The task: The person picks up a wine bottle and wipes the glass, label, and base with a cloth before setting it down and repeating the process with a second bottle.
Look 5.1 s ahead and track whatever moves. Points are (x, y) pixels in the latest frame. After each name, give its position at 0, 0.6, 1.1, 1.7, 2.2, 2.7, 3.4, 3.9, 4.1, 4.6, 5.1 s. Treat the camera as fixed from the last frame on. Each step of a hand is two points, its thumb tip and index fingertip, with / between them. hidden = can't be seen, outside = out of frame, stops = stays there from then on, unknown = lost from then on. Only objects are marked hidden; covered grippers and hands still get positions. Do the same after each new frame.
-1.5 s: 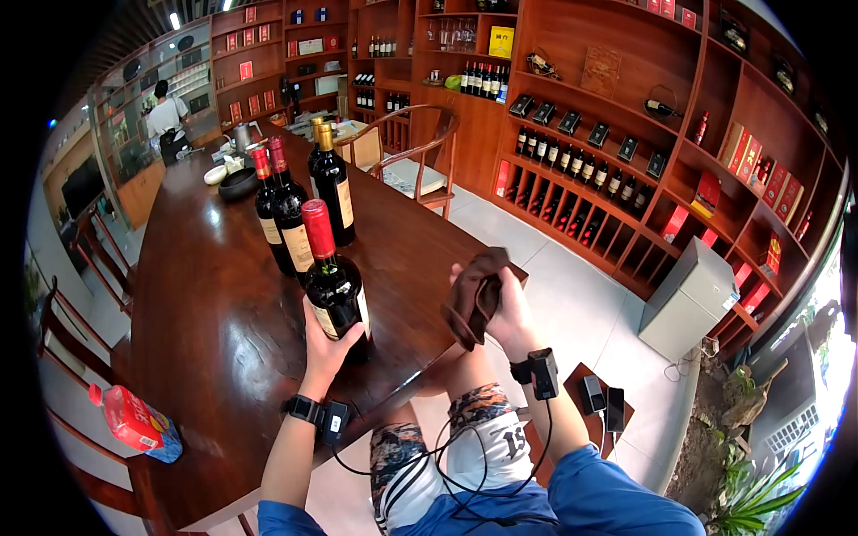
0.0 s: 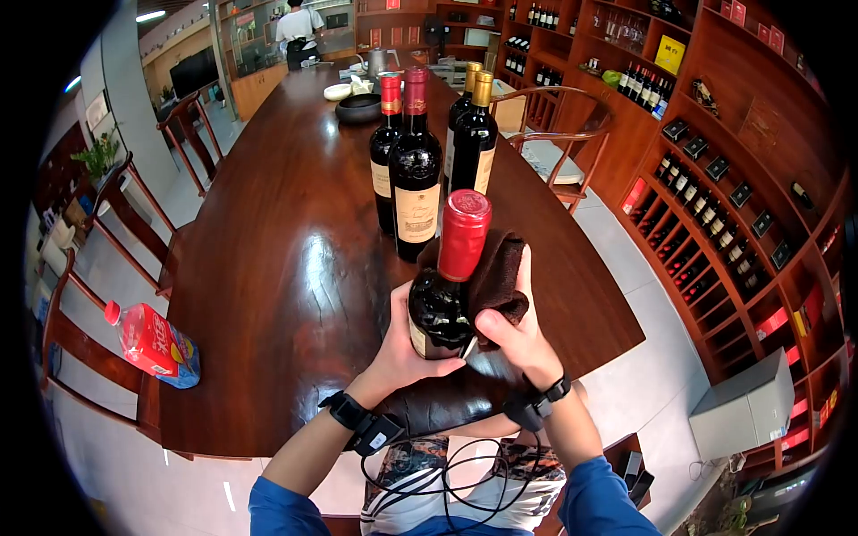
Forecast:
wine bottle with red foil cap and white label: (444, 303) (460, 316) (460, 323) (471, 311) (460, 292) (449, 275) (451, 282) stops
dark brown cloth: (496, 284) (500, 281) (499, 290) (500, 285) (502, 271) (483, 277) (494, 266) (497, 269) (499, 269) (499, 266) (500, 261)
left hand: (463, 356)/(424, 277) (457, 375)/(432, 282) (457, 372)/(455, 300) (459, 375)/(445, 281) (464, 357)/(438, 280) (466, 341)/(428, 288) (434, 345)/(438, 278) (442, 348)/(442, 288) (434, 352)/(446, 292) (442, 358)/(445, 298) (430, 280)/(413, 223)
right hand: (478, 309)/(476, 234) (493, 255)/(437, 260) (485, 324)/(431, 267) (508, 299)/(443, 258) (495, 285)/(446, 228) (439, 314)/(454, 227) (456, 311)/(448, 230) (461, 310)/(445, 213) (469, 306)/(443, 218) (464, 302)/(447, 234) (469, 293)/(451, 232)

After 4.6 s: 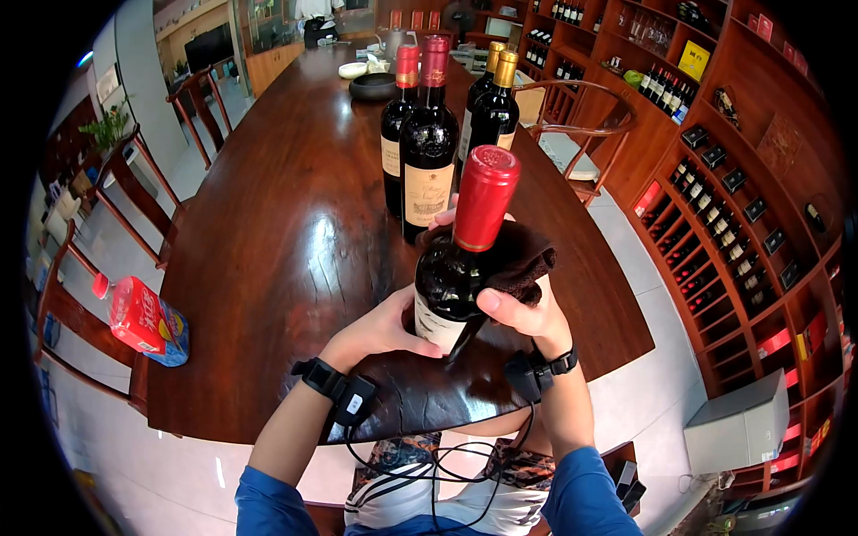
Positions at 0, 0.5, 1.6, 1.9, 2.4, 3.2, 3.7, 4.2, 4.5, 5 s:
wine bottle with red foil cap and white label: (456, 275) (459, 280) (475, 265) (475, 258) (472, 248) (479, 247) (485, 252) (483, 256) (476, 256) (473, 260)
dark brown cloth: (516, 259) (518, 253) (527, 241) (529, 239) (533, 225) (528, 238) (514, 273) (514, 282) (527, 268) (529, 257)
left hand: (443, 355)/(450, 288) (436, 269)/(421, 203) (475, 242)/(486, 201) (474, 237)/(491, 197) (455, 202)/(492, 181) (486, 229)/(491, 191) (477, 230)/(501, 208) (476, 235)/(497, 209) (483, 240)/(493, 209) (459, 212)/(493, 189)
right hand: (473, 297)/(459, 218) (480, 286)/(464, 215) (494, 263)/(494, 192) (498, 253)/(496, 197) (503, 228)/(504, 186) (519, 218)/(491, 205) (510, 257)/(477, 274) (512, 259)/(483, 262) (535, 226)/(501, 220) (521, 236)/(516, 220)

